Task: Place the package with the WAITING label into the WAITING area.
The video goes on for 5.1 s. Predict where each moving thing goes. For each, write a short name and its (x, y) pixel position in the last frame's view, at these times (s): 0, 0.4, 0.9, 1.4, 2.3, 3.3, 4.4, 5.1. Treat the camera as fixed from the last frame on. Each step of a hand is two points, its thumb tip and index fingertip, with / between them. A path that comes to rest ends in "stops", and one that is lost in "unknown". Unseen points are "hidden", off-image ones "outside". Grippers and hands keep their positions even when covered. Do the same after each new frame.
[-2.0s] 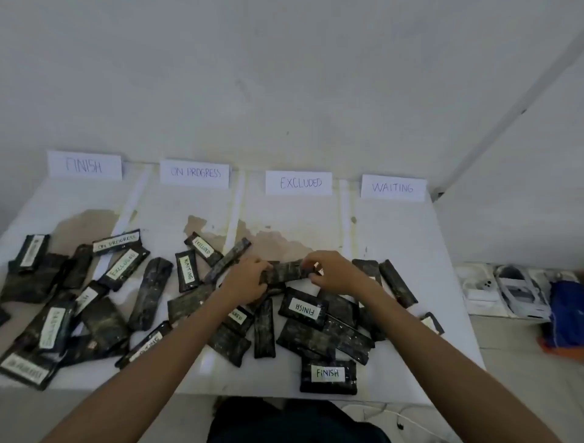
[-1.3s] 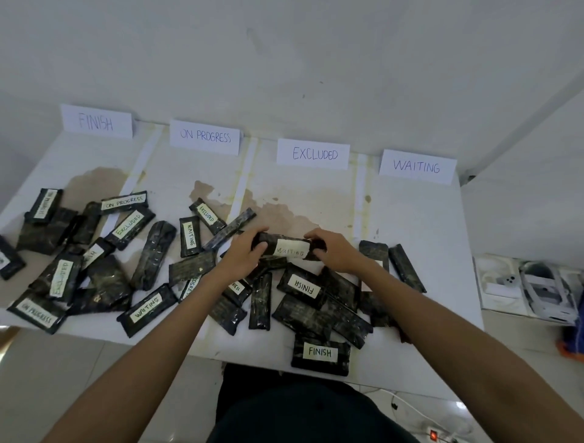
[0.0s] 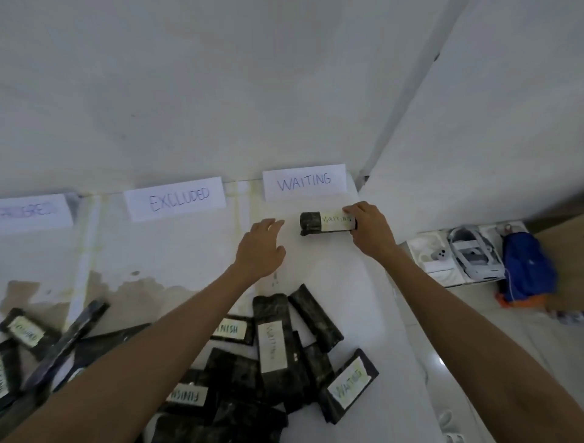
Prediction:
large black WAITING package: (273, 346) (273, 346) (273, 346) (266, 348) (342, 253) (346, 251) stops
small black WAITING package: (316, 317) (316, 317) (316, 317) (316, 317) (316, 317) (298, 324) (272, 266) (277, 225)
left hand: (280, 243)/(279, 216) (283, 242)/(282, 218) (262, 304)/(270, 285) (243, 336)/(250, 302) (293, 278)/(298, 265) (267, 324)/(275, 309) (276, 287)/(258, 257) (262, 237)/(270, 212)
right hand: (356, 231)/(348, 211) (353, 225)/(345, 207) (310, 287)/(306, 272) (257, 376)/(277, 322) (358, 267)/(341, 243) (321, 342)/(311, 320) (278, 278)/(270, 284) (319, 233)/(323, 212)

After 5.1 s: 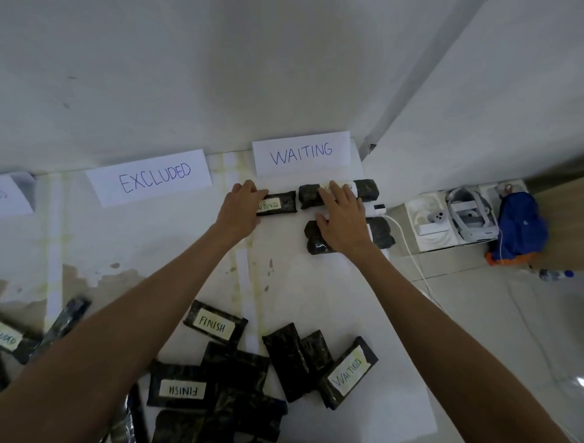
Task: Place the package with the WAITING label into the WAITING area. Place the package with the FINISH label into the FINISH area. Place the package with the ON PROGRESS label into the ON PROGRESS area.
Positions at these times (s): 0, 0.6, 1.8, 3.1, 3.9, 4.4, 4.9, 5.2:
small black FINISH package: (215, 323) (215, 323) (170, 325) outside outside stops
black ON PROGRESS package: hidden hidden outside outside outside outside (16, 234) outside
left hand: (256, 219)/(264, 189) (234, 250)/(243, 231) (107, 370)/(94, 328) outside outside outside outside outside
right hand: (319, 214)/(324, 190) (304, 238)/(297, 222) (189, 348)/(181, 315) outside outside outside (14, 252)/(10, 228) outside

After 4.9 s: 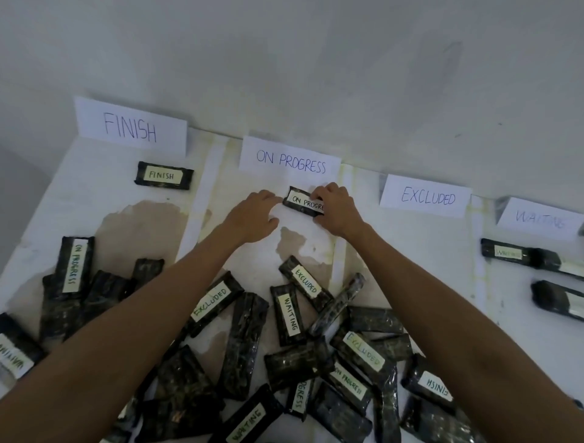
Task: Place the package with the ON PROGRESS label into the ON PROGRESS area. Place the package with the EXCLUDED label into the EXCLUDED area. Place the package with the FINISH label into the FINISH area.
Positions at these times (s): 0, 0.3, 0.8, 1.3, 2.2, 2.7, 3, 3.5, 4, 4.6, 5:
black EXCLUDED package: (212, 301) (212, 301) (203, 309) (245, 274) (435, 236) (439, 232) stops
long black FINISH package: (374, 320) (374, 320) (374, 320) (374, 320) (374, 320) (374, 320) (374, 320) (385, 309) (386, 298) (303, 263) (200, 230)
left hand: (274, 218)/(277, 197) (262, 218)/(265, 202) (198, 304)/(202, 295) (221, 290)/(220, 253) (399, 258)/(402, 230) (401, 258)/(406, 238) (386, 300)/(389, 287) (381, 315)/(385, 296) (378, 298)/(384, 283) (252, 282)/(242, 252) (142, 274)/(141, 245)
right hand: (316, 218)/(315, 198) (305, 223)/(302, 202) (221, 304)/(201, 288) (262, 290)/(255, 261) (448, 248)/(442, 226) (449, 245)/(446, 220) (422, 298)/(410, 275) (411, 316)/(401, 302) (412, 316)/(408, 286) (326, 287)/(325, 256) (211, 254)/(215, 225)

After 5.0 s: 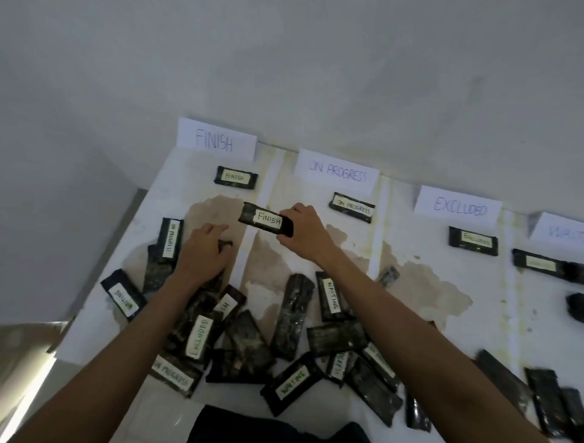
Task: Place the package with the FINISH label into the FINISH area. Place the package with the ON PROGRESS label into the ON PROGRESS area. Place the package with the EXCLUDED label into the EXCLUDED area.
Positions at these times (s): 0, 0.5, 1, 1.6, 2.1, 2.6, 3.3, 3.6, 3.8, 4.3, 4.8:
long black FINISH package: (266, 219) (223, 201) stops
black ON PROGRESS package: (170, 239) (170, 239) (175, 237) (237, 224) (299, 186) stops
black EXCLUDED package: (346, 269) (346, 269) (346, 269) (346, 269) (346, 269) (346, 269) (351, 256) (393, 236) (416, 231) (418, 229) (423, 231)
thin black EXCLUDED package: (386, 278) (386, 278) (386, 278) (386, 278) (386, 278) (386, 278) (386, 278) (386, 278) (386, 278) (392, 285) (400, 274)
left hand: (226, 245)/(225, 226) (199, 233)/(205, 214) (177, 233)/(169, 210) (229, 214)/(223, 202) (281, 199)/(282, 176) (288, 216)/(293, 197) (300, 263)/(309, 245) (340, 255)/(349, 238) (362, 257)/(370, 242) (393, 290)/(390, 270) (391, 262)/(388, 255)
right hand: (278, 235)/(281, 214) (231, 211)/(235, 193) (225, 222)/(227, 206) (239, 242)/(241, 223) (308, 196)/(305, 182) (320, 209)/(316, 191) (346, 270)/(356, 250) (401, 253)/(399, 231) (430, 246)/(421, 226) (429, 243)/(420, 224) (416, 292)/(415, 277)

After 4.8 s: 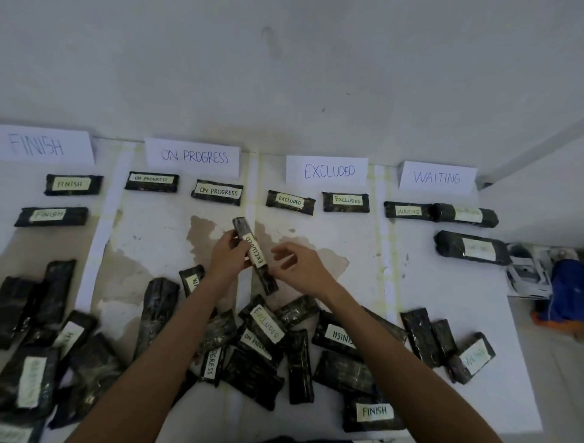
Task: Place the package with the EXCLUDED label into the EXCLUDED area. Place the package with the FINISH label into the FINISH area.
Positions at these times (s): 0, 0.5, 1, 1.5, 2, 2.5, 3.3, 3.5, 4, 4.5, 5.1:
thin black EXCLUDED package: (255, 254) (305, 263) (352, 237) (357, 226) stops
small black EXCLUDED package: (297, 311) (297, 311) (297, 311) (297, 311) (297, 311) (297, 299) (290, 271) (289, 248) (288, 221) stops
left hand: (247, 243)/(248, 236) (303, 247)/(310, 233) (349, 236)/(355, 229) (331, 230)/(338, 214) (291, 284)/(294, 275) (285, 313)/(288, 295) (272, 289)/(284, 262) (274, 255)/(285, 236) (282, 232)/(288, 213) (302, 268)/(312, 254) (310, 317)/(314, 297)
right hand: (269, 268)/(271, 253) (318, 268)/(321, 239) (371, 247)/(360, 233) (379, 236)/(372, 223) (331, 296)/(322, 276) (313, 295)/(305, 287) (303, 268)/(302, 262) (310, 244)/(312, 232) (326, 244)/(325, 222) (331, 267)/(321, 252) (336, 326)/(334, 315)

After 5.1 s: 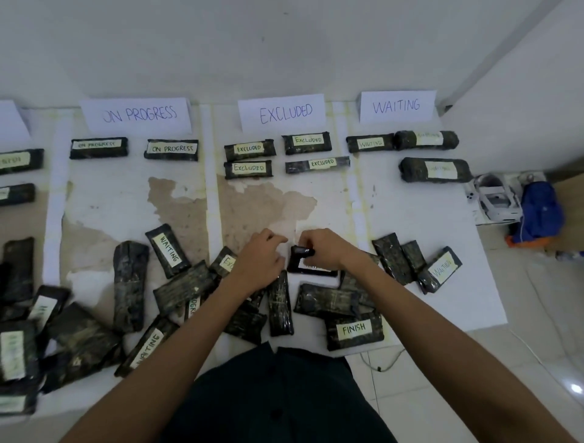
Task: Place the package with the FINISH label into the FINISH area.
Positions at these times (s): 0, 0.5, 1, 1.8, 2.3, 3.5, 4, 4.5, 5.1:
long black FINISH package: (13, 195) (13, 195) (13, 195) (3, 196) (22, 197) outside stops
wide black FINISH package: (313, 262) (246, 231) (87, 260) outside outside stops
left hand: (281, 255)/(284, 237) (256, 249)/(240, 223) (102, 279)/(88, 234) outside outside outside outside outside outside
right hand: (308, 260)/(305, 251) (249, 228)/(256, 218) (115, 245)/(125, 228) outside (32, 201)/(13, 193) outside outside outside outside

